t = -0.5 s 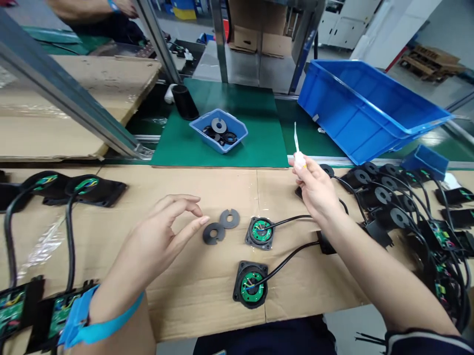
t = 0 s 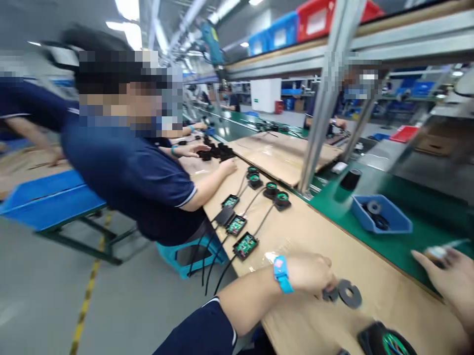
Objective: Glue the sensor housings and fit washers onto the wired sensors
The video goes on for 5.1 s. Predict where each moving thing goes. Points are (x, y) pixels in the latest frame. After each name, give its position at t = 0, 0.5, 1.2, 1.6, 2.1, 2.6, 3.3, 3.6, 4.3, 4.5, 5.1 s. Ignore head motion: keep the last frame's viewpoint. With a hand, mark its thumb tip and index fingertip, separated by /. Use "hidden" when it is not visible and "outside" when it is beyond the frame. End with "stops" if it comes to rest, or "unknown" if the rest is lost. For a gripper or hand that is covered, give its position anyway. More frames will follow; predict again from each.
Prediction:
small white glue bottle: (468, 291) (429, 252) stops
gray notched washer: (330, 293) (338, 317) outside outside outside outside outside outside outside outside outside
left hand: (322, 299)/(323, 291) outside outside outside outside outside outside outside outside outside outside

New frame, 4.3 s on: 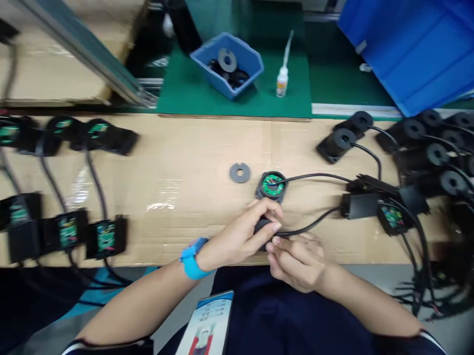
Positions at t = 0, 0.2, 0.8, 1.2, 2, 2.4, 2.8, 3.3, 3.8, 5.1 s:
black wired sensor housing: (272, 186) (272, 186) (272, 186) (272, 186) (272, 186) (267, 195) (267, 194) (264, 190) (264, 186) (269, 186)
left hand: (281, 226)/(282, 223) (282, 223)/(283, 220) (280, 223)/(280, 221) (259, 228)/(275, 216) (257, 211)/(274, 200) (263, 204)/(272, 192) (262, 204)/(272, 192) (260, 204)/(269, 189) (237, 172)/(240, 157) (278, 195)/(279, 172)
right hand: (274, 255)/(272, 256) (273, 255)/(274, 255) (272, 256)/(277, 258) (269, 258)/(273, 258) (273, 252)/(274, 254) (274, 251)/(274, 251) (275, 249)/(281, 254) stops

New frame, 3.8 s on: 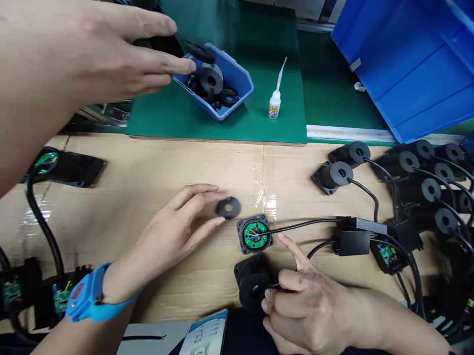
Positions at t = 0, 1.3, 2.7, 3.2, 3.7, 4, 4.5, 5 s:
gray notched washer: (228, 207) hidden (254, 233) (248, 233) (249, 237) (250, 235) stops
left hand: (223, 218)/(226, 198) (271, 256)/(272, 228) (269, 234)/(275, 199) (263, 229)/(274, 205) (246, 238)/(272, 233) (248, 235)/(269, 233) (250, 305)/(257, 296) (250, 303)/(261, 294)
right hand: (270, 313)/(281, 324) (266, 314)/(277, 319) (253, 306)/(262, 254) (254, 308)/(261, 254) (254, 324)/(263, 262) (257, 328)/(263, 259) (260, 341)/(264, 259) (259, 341)/(262, 257)

